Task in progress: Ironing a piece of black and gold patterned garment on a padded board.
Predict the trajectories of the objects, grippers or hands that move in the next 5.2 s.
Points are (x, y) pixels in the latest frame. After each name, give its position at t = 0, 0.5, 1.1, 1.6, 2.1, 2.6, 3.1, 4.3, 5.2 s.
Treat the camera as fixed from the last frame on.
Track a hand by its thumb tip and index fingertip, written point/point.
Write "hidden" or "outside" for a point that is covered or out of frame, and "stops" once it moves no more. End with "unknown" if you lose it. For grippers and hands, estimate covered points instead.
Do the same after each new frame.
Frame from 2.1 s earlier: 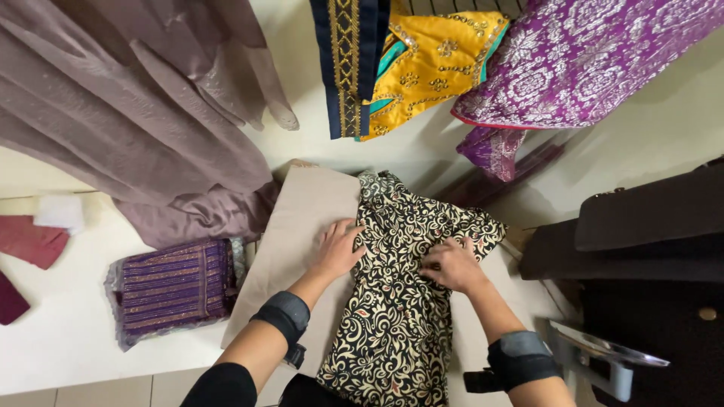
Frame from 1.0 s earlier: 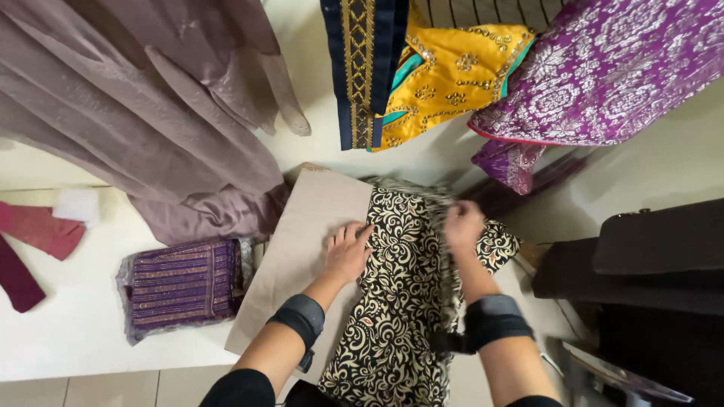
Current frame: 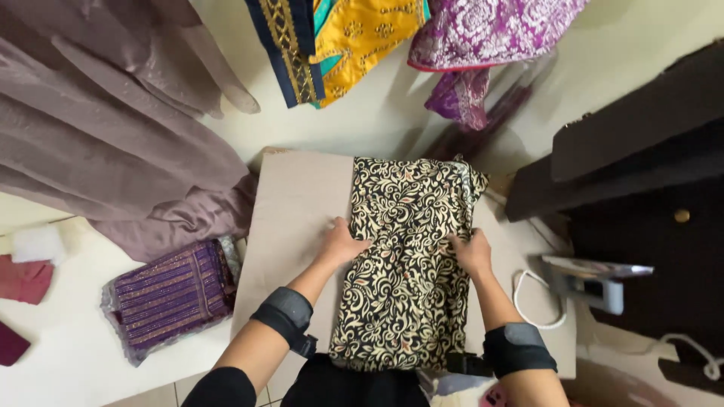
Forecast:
black and gold patterned garment: (407, 262) (410, 265) (415, 297) (419, 329) (430, 337) (428, 380) (512, 391) (364, 252) (372, 237)
left hand: (371, 242)/(347, 229) (372, 253)/(364, 246) (366, 237)/(361, 227) (369, 221)/(382, 205) (370, 207)/(389, 191) (360, 215)/(369, 212) (370, 145)/(391, 133) (300, 276)/(276, 266) (275, 210)/(254, 199)
right hand: (450, 234)/(468, 234) (437, 251)/(453, 257) (452, 241)/(459, 240) (462, 255)/(469, 222) (488, 230)/(499, 209) (506, 241)/(519, 219) (627, 173)/(641, 156) (433, 211)/(472, 204) (458, 253)/(465, 253)

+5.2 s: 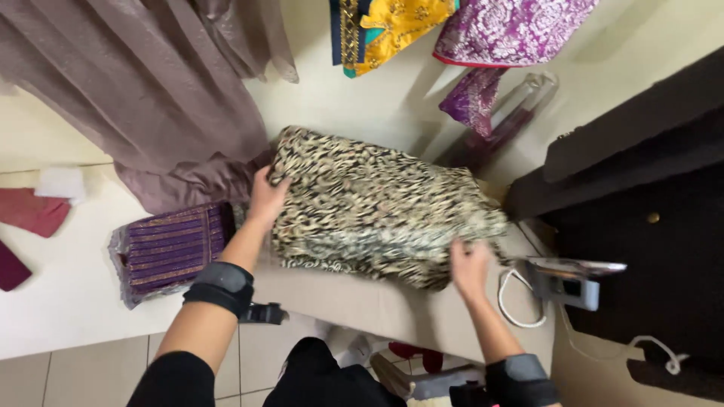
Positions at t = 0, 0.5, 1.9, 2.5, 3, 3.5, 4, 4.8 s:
black and gold patterned garment: (379, 209) (367, 226) (359, 240) (368, 240) (359, 242) (357, 244) (357, 244) (360, 250)
beige board cover cloth: (396, 305) (396, 305) (396, 305) (396, 305) (396, 305) (387, 169) (389, 160) (404, 160)
left hand: (291, 179)/(273, 168) (282, 220)/(268, 217) (267, 223)/(257, 218) (359, 195)/(366, 181) (349, 191)/(350, 185) (363, 176)/(367, 175) (348, 161)/(353, 154) (376, 183)/(377, 168)
right hand: (456, 242)/(463, 245) (421, 222)/(457, 209) (417, 247)/(434, 234) (446, 217)/(454, 210) (416, 210)/(420, 197) (426, 202)/(425, 198) (449, 168)/(453, 155) (456, 206)/(468, 203)

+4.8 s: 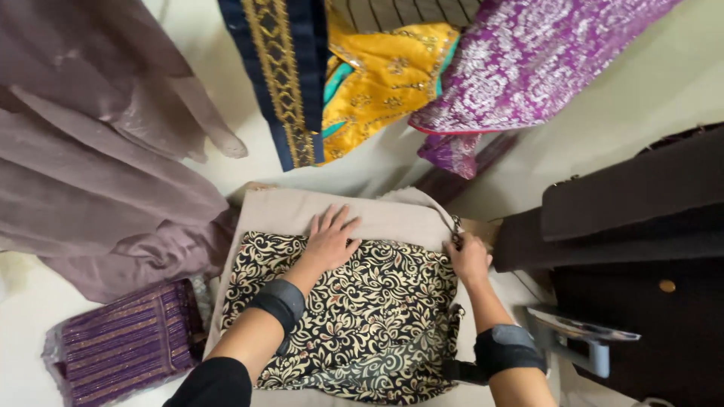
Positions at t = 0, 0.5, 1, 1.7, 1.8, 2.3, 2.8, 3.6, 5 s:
left hand: (359, 241)/(358, 219) (358, 243)/(357, 213) (398, 260)/(397, 233) (395, 258)/(392, 232) (394, 258)/(390, 228) (388, 248)/(385, 218) (375, 241)/(375, 217) (360, 374)/(362, 344) (272, 339)/(253, 310)
right hand: (447, 244)/(459, 238) (414, 281)/(413, 282) (440, 229)/(445, 223) (424, 233)/(429, 232) (420, 234)/(425, 230) (425, 236)/(425, 232) (422, 251)/(429, 240) (424, 342)/(420, 324) (408, 327)/(424, 295)

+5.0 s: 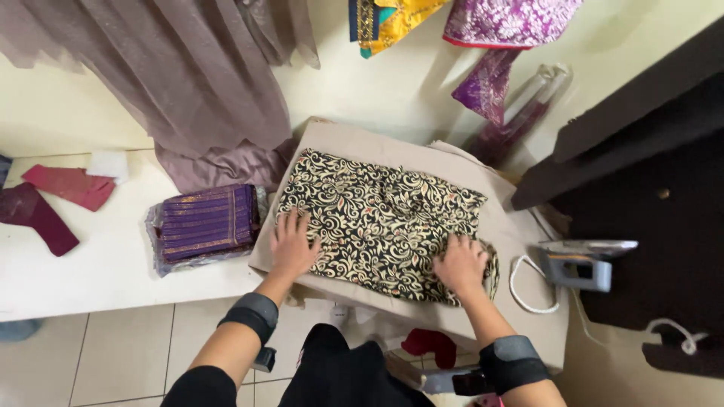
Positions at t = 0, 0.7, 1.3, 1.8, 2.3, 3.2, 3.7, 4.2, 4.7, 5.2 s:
black and gold patterned garment: (382, 228) (366, 219) (361, 203) (378, 207) (378, 207) (378, 207) (375, 208) (375, 219) (372, 221) (384, 218)
left hand: (318, 238)/(307, 213) (285, 250)/(279, 243) (277, 252)/(271, 236) (309, 256)/(310, 227) (340, 213)/(338, 187) (325, 161)/(315, 146) (329, 158)/(326, 150) (323, 163)/(326, 157) (326, 155)/(325, 151) (327, 151)/(325, 142)
right hand: (435, 259)/(453, 236) (322, 168)/(331, 147) (327, 154)/(333, 139) (356, 208)/(368, 187) (419, 218)/(438, 194) (459, 191)/(474, 181) (458, 200)/(469, 187) (459, 203)/(471, 193) (448, 196)/(454, 193) (460, 176)/(469, 173)

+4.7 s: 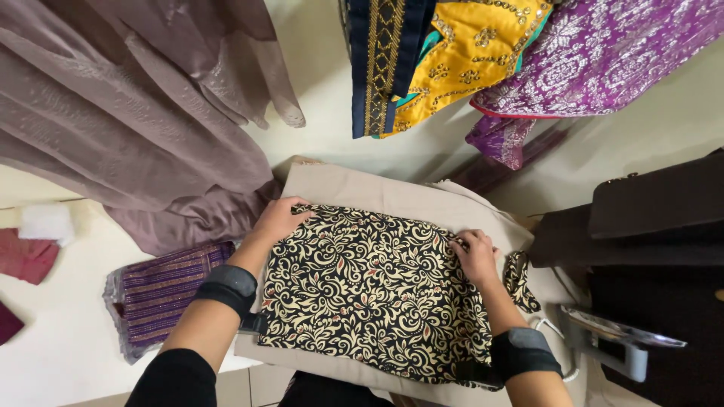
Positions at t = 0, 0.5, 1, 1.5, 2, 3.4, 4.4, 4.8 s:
black and gold patterned garment: (371, 292) (382, 278) (389, 280) stops
blue-grey clothes iron: (614, 341) (614, 341) (614, 341) (614, 341) (614, 341) (614, 341) (609, 339) (509, 334)
left hand: (311, 216)/(310, 206) (311, 201)/(307, 188) (343, 281)/(342, 250) (396, 328)/(397, 293) (414, 354)/(417, 315) (384, 372)/(393, 342) (444, 354)/(445, 315) (445, 358)/(443, 314)
right hand: (450, 243)/(456, 237) (463, 220)/(472, 216) (422, 293)/(443, 265) (403, 335)/(423, 300) (420, 340)/(437, 309) (414, 380)/(419, 338) (602, 335)/(600, 337) (507, 317)/(511, 327)

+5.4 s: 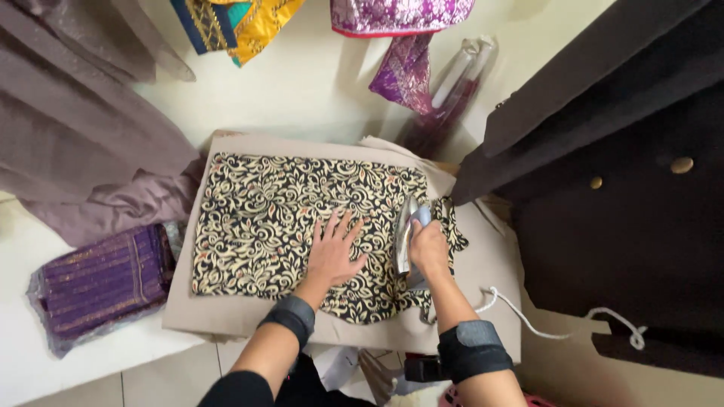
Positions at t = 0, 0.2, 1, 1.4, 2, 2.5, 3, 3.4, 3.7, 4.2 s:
blue-grey clothes iron: (413, 240) (410, 215) (400, 279) (363, 288) (267, 305) (231, 289) (194, 293) (192, 292) (197, 290) (190, 297)
left hand: (366, 254)/(361, 220) (365, 256)/(360, 220) (362, 263)/(357, 227) (308, 287)/(305, 255) (216, 288)/(196, 263) (204, 293)/(177, 268) (186, 304)/(152, 274) (202, 302)/(159, 277) stops
right hand: (415, 222)/(427, 234) (416, 201)/(426, 211) (402, 265)/(418, 268) (362, 288)/(386, 280) (271, 301)/(291, 280) (240, 283)/(263, 263) (204, 289)/(227, 268) (199, 288)/(225, 268) (209, 283)/(231, 265) (202, 291)/(225, 269)

